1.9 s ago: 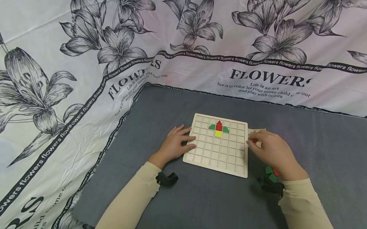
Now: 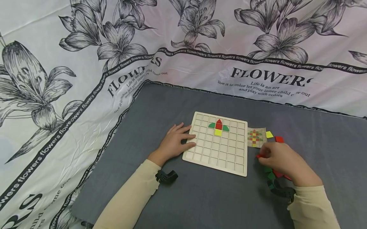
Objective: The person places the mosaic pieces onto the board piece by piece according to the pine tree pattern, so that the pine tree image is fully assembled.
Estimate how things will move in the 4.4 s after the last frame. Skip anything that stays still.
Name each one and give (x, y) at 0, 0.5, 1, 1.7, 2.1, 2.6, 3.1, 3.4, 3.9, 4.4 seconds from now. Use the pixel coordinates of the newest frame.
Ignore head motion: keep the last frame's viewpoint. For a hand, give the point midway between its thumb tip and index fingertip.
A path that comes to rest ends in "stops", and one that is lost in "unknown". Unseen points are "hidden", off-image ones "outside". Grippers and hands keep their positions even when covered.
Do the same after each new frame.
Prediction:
red square tile: (260, 156) (245, 146) (223, 135) (211, 130) stops
right hand: (262, 159) (246, 148) (224, 138) (212, 131) (212, 133) (217, 137) (232, 144) (243, 149) (262, 157) (275, 162)

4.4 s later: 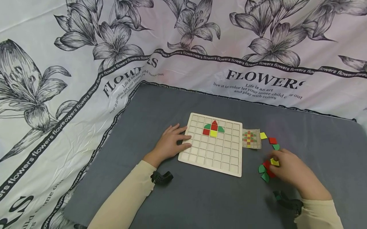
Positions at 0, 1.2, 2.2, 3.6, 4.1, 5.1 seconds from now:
red square tile: (267, 165) (259, 155) (221, 135) stops
right hand: (269, 162) (258, 157) (222, 138) (232, 145) (254, 152) (257, 168)

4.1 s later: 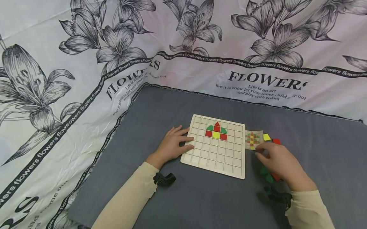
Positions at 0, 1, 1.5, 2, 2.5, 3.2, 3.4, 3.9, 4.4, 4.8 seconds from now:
green quarter-circle tile: (264, 171) (262, 169) (257, 167) (248, 155) (235, 139) (230, 138) stops
right hand: (257, 153) (261, 170) (259, 169) (250, 156) (238, 139) (233, 138) (233, 139) (237, 136) (253, 147) (264, 162)

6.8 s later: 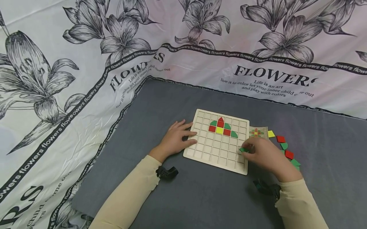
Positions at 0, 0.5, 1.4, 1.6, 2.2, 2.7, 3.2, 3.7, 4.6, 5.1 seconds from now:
green quarter-circle tile: (243, 150) (218, 131) (205, 126) stops
right hand: (244, 152) (219, 133) (206, 128) (205, 128) (207, 129) (220, 133) (241, 137) (267, 137) (280, 140) (279, 142)

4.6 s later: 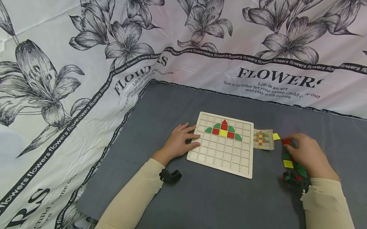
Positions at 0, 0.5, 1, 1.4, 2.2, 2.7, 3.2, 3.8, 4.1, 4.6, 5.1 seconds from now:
red square tile: (286, 141) (284, 143) (270, 137) (248, 135) (222, 139) stops
right hand: (285, 143) (285, 145) (269, 140) (248, 138) (224, 142) (223, 143) (225, 146) (240, 150) (263, 148) (289, 148) (292, 150)

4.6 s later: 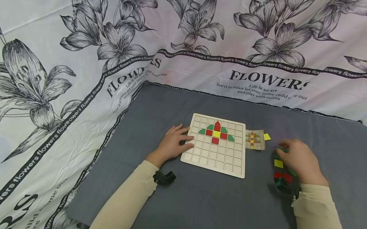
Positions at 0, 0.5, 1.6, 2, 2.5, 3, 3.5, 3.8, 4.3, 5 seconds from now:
green quarter-circle tile: (283, 149) (283, 149) (226, 141) (223, 143) stops
green quarter-circle tile: (277, 156) (277, 156) (277, 156) (277, 156) (277, 156) (277, 156) (277, 157) (277, 157) (269, 155) (259, 154)
right hand: (279, 148) (281, 149) (226, 144) (224, 145) (224, 146) (234, 148) (272, 150) (277, 158) (271, 158) (260, 158)

